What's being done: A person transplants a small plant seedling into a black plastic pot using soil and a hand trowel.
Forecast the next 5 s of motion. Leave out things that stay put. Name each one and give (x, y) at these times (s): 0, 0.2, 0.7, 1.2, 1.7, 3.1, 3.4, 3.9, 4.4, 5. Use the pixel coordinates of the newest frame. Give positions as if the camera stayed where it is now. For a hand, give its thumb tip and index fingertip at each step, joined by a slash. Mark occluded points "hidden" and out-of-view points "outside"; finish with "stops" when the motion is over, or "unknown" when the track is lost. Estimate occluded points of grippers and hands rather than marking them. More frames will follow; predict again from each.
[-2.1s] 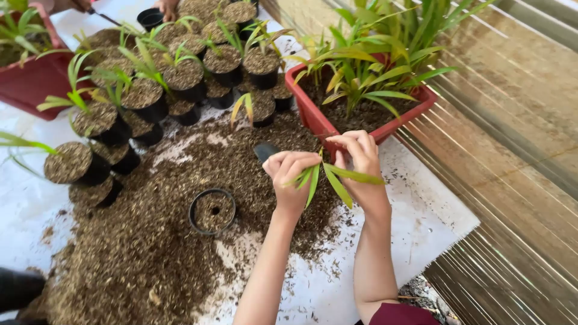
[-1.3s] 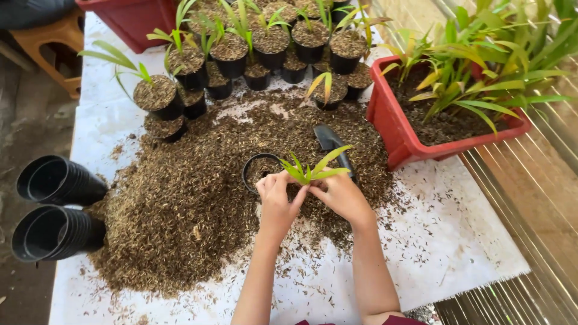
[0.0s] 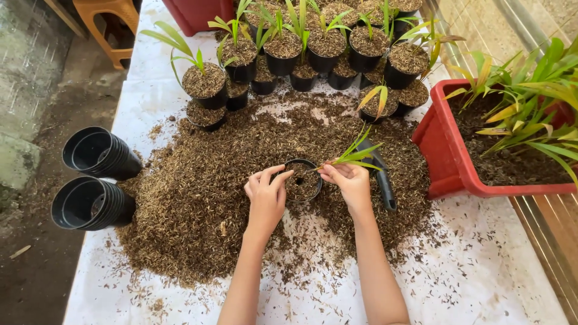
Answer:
small green seedling: (341, 161) (339, 162) (333, 164) (324, 168) (317, 171) (298, 174) (298, 173) stops
left hand: (280, 183)/(293, 175) (277, 191)/(294, 177) (291, 189)/(299, 181) (301, 189)/(296, 180) (309, 193)/(300, 186) (289, 187)/(289, 185) (296, 193)/(293, 190) (289, 189)/(294, 187) (310, 199)/(293, 176) (308, 198)/(281, 179)
right hand: (325, 168)/(328, 161) (324, 169)/(326, 162) (319, 173)/(322, 166) (316, 175)/(315, 171) (310, 179)/(311, 175) (324, 181)/(319, 178) (324, 188)/(313, 186) (330, 195)/(306, 165) (365, 175)/(354, 160) (385, 189)/(395, 162)

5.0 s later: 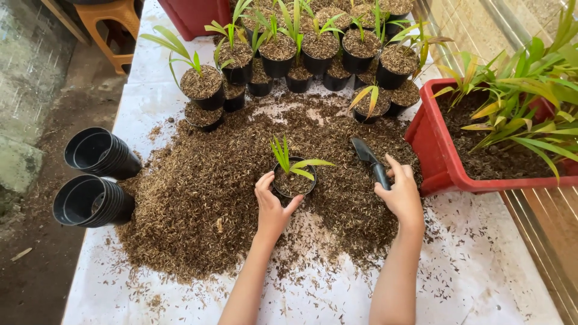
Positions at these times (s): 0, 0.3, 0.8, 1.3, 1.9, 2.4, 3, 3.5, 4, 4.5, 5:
small green seedling: (289, 168) (289, 169) (289, 169) (289, 166) (290, 166) (291, 166) (301, 177) (301, 178) (300, 178) (293, 181) (294, 181)
black hand trowel: (373, 163) (380, 152) (385, 151) (384, 161) (389, 163) (348, 162) (335, 161) (335, 160) (334, 167) (358, 159) (392, 156)
left hand: (302, 195)/(276, 176) (302, 196)/(277, 179) (302, 195)/(280, 177) (302, 195)/(285, 175) (302, 196)/(286, 175) (302, 196)/(286, 175) (303, 198)/(292, 180) (301, 197)/(291, 182) (300, 197)/(286, 180) (287, 196)/(279, 167) (295, 199)/(277, 170)
right hand: (376, 185)/(386, 159) (382, 172)/(398, 154) (390, 158)/(394, 150) (393, 165)/(390, 162) (417, 164)/(407, 166) (379, 163)/(371, 162) (363, 168)/(357, 167) (364, 167)/(356, 166) (367, 166)/(359, 169) (385, 164)/(377, 165) (405, 163)/(402, 160)

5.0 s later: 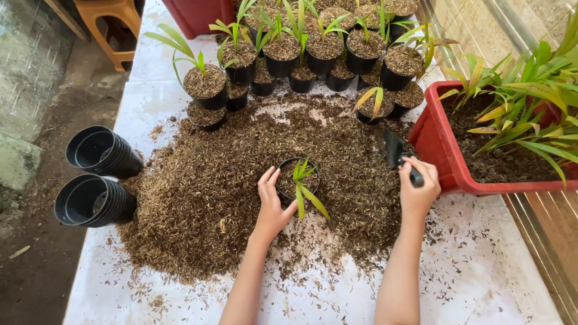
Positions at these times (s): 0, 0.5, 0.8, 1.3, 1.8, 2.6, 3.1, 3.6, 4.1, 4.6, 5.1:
small green seedling: (298, 181) (296, 181) (295, 181) (295, 181) (294, 182) (288, 178) (287, 176) (286, 176) (285, 175) (284, 171) (285, 171)
black hand trowel: (402, 158) (394, 168) (394, 169) (368, 164) (352, 164) (401, 160) (391, 169) (384, 166) (374, 167) (352, 163) (354, 165)
left hand: (300, 199)/(281, 170) (301, 196)/(281, 170) (301, 196)/(283, 170) (298, 197)/(300, 183) (296, 198)/(293, 191) (294, 195)/(287, 177) (298, 195)/(282, 175) (303, 199)/(278, 173) (298, 197)/(279, 170) (287, 196)/(272, 168) (299, 197)/(274, 169)
right hand: (410, 164)/(407, 162) (415, 167)/(403, 170) (422, 166)/(411, 172) (403, 162)/(390, 165) (375, 166)/(365, 168) (412, 166)/(404, 163) (414, 169)/(402, 172) (422, 165)/(409, 167) (409, 163)/(396, 166) (381, 166)/(371, 168) (381, 169)/(369, 171)

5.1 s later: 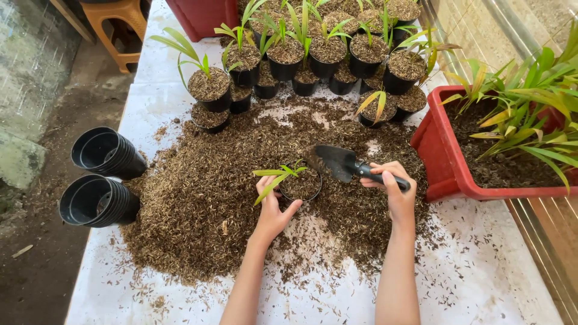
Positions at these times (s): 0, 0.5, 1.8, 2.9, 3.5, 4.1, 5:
small green seedling: (287, 172) (286, 171) (288, 169) (290, 166) (293, 164) stops
black hand trowel: (357, 168) (383, 167) (395, 168) (404, 173) (397, 173) (399, 173) (350, 170)
left hand: (301, 199)/(276, 170) (300, 205)/(275, 185) (301, 200)/(280, 177) (288, 194)/(280, 171) (306, 201)/(280, 175) (301, 200)/(280, 176) (293, 201)/(281, 173)
right hand: (383, 172)/(371, 174) (410, 172)/(400, 175) (406, 176)/(397, 177) (422, 175)/(409, 177) (416, 171)/(407, 176) (420, 175)/(413, 173) (367, 176)/(360, 175)

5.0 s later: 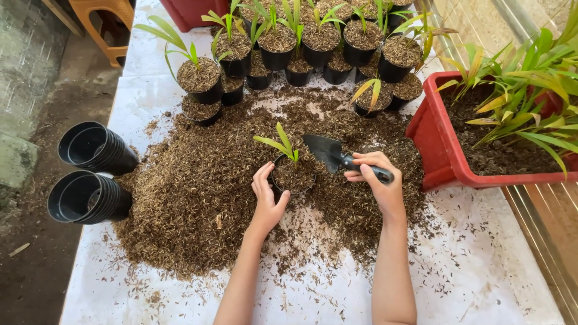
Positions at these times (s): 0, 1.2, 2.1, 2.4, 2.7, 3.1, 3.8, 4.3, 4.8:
small green seedling: (289, 152) (291, 152) (290, 151) (290, 151) (291, 151) (292, 151) (293, 149) (302, 153) (302, 154)
black hand trowel: (345, 160) (350, 160) (374, 160) (390, 149) (390, 153) (390, 156) (373, 152) (356, 155) (348, 155)
left hand: (288, 193)/(275, 165) (287, 191)/(275, 164) (296, 190)/(274, 165) (296, 189)/(275, 165) (296, 190)/(277, 166) (296, 190)/(277, 167) (293, 189)/(274, 164) (275, 182)/(272, 162) (297, 189)/(274, 163)
right hand: (362, 166)/(355, 165) (371, 164)/(362, 165) (390, 167)/(386, 163) (398, 157)/(394, 153) (398, 159)/(394, 157) (401, 161)/(397, 157) (397, 156)/(390, 155) (384, 155)/(376, 156) (374, 156)/(367, 156)

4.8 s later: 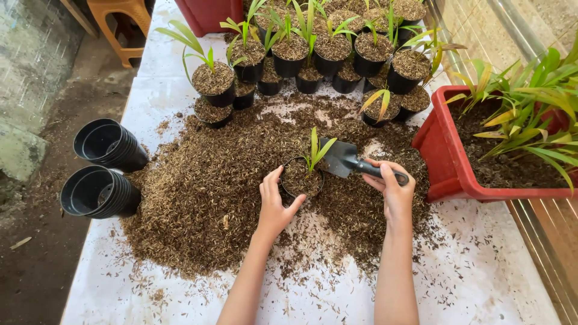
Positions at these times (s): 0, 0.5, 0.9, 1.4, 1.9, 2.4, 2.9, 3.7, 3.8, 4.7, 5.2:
black hand trowel: (356, 163) (357, 161) (371, 166) (361, 176) (358, 162) (354, 154) (360, 155) (337, 166) (335, 166) (345, 167) (345, 167)
left hand: (305, 195)/(283, 168) (306, 197)/(282, 169) (308, 196)/(290, 167) (308, 196)/(295, 173) (310, 196)/(310, 180) (312, 197)/(311, 176) (309, 196)/(306, 176) stops
right hand: (381, 165)/(375, 165) (372, 168)/(368, 167) (397, 172)/(391, 166) (366, 188)/(375, 175) (366, 173)/(372, 159) (340, 174)/(346, 159) (334, 170)/(347, 152) (311, 178)/(319, 164) (317, 176)/(321, 162) (330, 176)/(336, 161) (325, 173)/(332, 158)

